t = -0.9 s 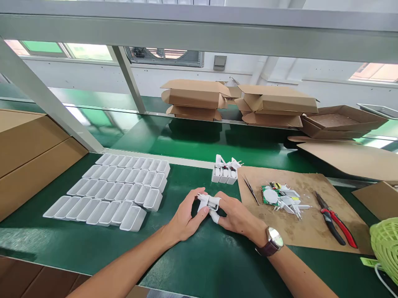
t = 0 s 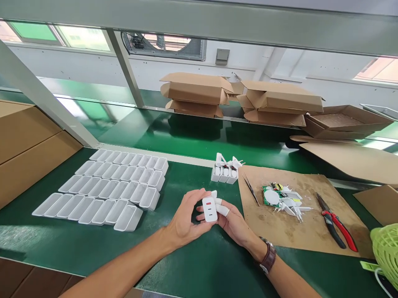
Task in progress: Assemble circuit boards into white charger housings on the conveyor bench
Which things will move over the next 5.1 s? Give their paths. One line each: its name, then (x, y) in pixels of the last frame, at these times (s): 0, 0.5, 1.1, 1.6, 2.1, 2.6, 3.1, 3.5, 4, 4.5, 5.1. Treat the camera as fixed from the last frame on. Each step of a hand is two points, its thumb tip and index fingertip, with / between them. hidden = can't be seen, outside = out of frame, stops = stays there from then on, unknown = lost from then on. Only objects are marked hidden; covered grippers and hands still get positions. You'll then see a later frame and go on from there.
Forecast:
white charger with plug cap: (210, 209) (211, 209) (207, 201) (199, 174) (208, 171) stops
white charger housing: (128, 218) (128, 218) (128, 218) (128, 218) (128, 218) (133, 223) (192, 196) (200, 197) (198, 195) (197, 197) (198, 199)
green circuit board with plug: (272, 197) (272, 197) (272, 197) (272, 197) (272, 197) (272, 197) (277, 197) (282, 196) (219, 204) (218, 202) (212, 201)
left hand: (212, 217)/(205, 190) (213, 218)/(206, 190) (203, 207)/(203, 185) (200, 180)/(193, 165) (209, 181)/(202, 164) (148, 196)/(145, 187) (194, 206)/(190, 206) (203, 209)/(203, 208) (198, 203)/(202, 187) (199, 208)/(199, 182) (201, 206)/(201, 183)
right hand: (215, 205)/(205, 202) (214, 205)/(203, 202) (211, 207)/(207, 198) (234, 187)/(237, 174) (229, 188)/(232, 171) (228, 196)/(231, 178) (263, 198)/(259, 182) (288, 195)/(283, 177) (220, 195)/(216, 190) (233, 215)/(221, 203) (224, 214)/(218, 197)

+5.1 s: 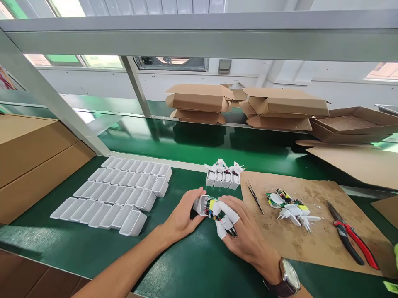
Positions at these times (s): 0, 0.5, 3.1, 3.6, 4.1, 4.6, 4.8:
white charger housing: (201, 205) (201, 207) (209, 205) (204, 207) (203, 209) (205, 207) (206, 205)
left hand: (202, 212)/(202, 190) (203, 212)/(205, 192) (212, 221)/(200, 183) (199, 205)/(201, 193) (196, 201)/(198, 200) (197, 203)/(197, 194) (200, 206)/(199, 191)
right hand: (225, 222)/(218, 203) (225, 220)/(216, 201) (219, 215)/(208, 211) (216, 216)/(207, 208) (213, 216)/(206, 209) (218, 217)/(206, 213) (216, 218)/(206, 215)

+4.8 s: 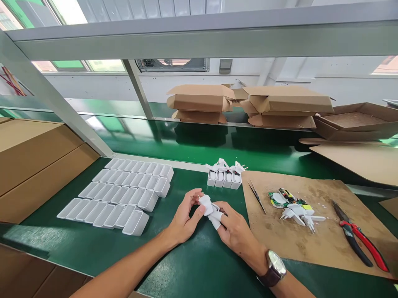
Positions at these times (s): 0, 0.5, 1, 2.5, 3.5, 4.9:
white charger housing: (207, 206) (208, 221) (208, 215) (219, 222) (216, 219) (210, 197)
left hand: (201, 207)/(200, 192) (209, 222)/(207, 198) (209, 221)/(205, 195) (208, 220)/(206, 206) (208, 222)/(206, 205) (202, 183)/(196, 169)
right hand: (217, 219)/(207, 217) (216, 208)/(209, 204) (217, 209)/(209, 206) (218, 210)/(209, 206) (216, 211)/(208, 206) (234, 193)/(238, 180)

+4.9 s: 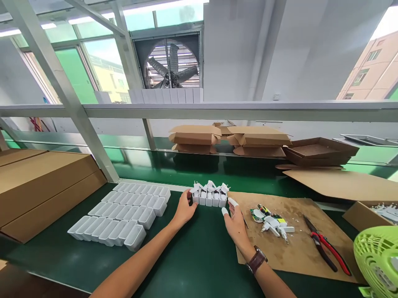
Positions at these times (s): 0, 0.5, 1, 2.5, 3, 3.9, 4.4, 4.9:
white charger with plug cap: (203, 199) (202, 177) (153, 165) stops
row of white chargers: (210, 197) (212, 177) (185, 173) stops
white charger housing: (195, 198) (195, 175) (169, 171) stops
white charger housing: (159, 205) (159, 205) (159, 205) (198, 218) (192, 216) stops
green circuit board with plug: (264, 210) (264, 210) (264, 210) (276, 203) (217, 205) (206, 215) (200, 214) (198, 214)
left hand: (195, 202)/(191, 190) (204, 185)/(194, 173) (202, 181)/(194, 169) (197, 225)/(197, 227) (192, 221)/(195, 208) (194, 227)/(191, 201) (194, 224)/(192, 202) (195, 226)/(194, 204)
right hand: (222, 210)/(226, 199) (222, 182)/(224, 176) (224, 182)/(224, 173) (272, 192)/(277, 205) (212, 206)/(215, 202) (214, 222)/(210, 205) (211, 226)/(204, 208) (210, 226)/(203, 206)

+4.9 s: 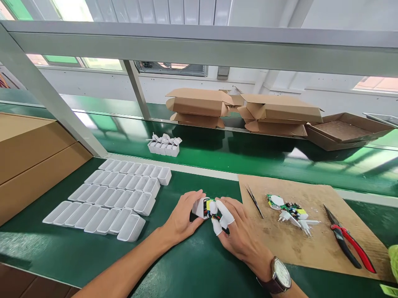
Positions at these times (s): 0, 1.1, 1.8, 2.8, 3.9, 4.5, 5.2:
white charger housing: (199, 207) (208, 210) (208, 208) (208, 211) (208, 210) (214, 193) (229, 186)
left hand: (202, 215)/(202, 192) (200, 214)/(203, 192) (205, 211)/(198, 187) (203, 214)/(202, 192) (207, 217)/(202, 192) (214, 201)/(212, 180) (178, 179)/(177, 174)
right hand: (222, 219)/(218, 200) (221, 215)/(213, 206) (217, 217)/(206, 213) (213, 218)/(210, 201) (217, 207)/(207, 204) (218, 225)/(214, 214) (212, 233)/(199, 228)

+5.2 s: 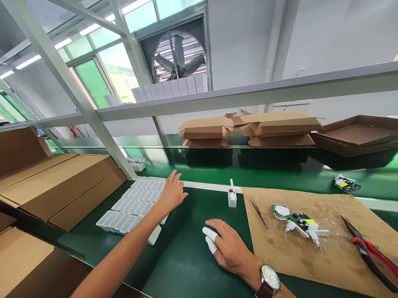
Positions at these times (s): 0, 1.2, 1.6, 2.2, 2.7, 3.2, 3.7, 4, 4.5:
white charger housing: hidden (209, 218) (206, 212) (200, 210) (202, 211) (202, 212) (203, 212) (205, 221) (215, 237)
green circuit board with plug: (345, 183) (313, 178) (271, 164) (204, 231) (206, 228) (213, 220) (210, 204) (213, 198) (215, 196)
left hand: (188, 193)/(187, 188) (209, 228)/(213, 217) (204, 216)/(210, 211) (203, 214)/(202, 199) (205, 218)/(203, 200) (206, 220)/(203, 200) (205, 224)/(204, 198) (211, 234)/(203, 197) (214, 257)/(220, 226)
right hand: (214, 237)/(202, 231) (314, 171)/(322, 172) (276, 161)/(278, 157) (222, 223)/(223, 224) (214, 237)/(218, 234) (230, 238)/(217, 219) (226, 218)/(221, 200) (230, 213)/(224, 197) (231, 212)/(227, 197)

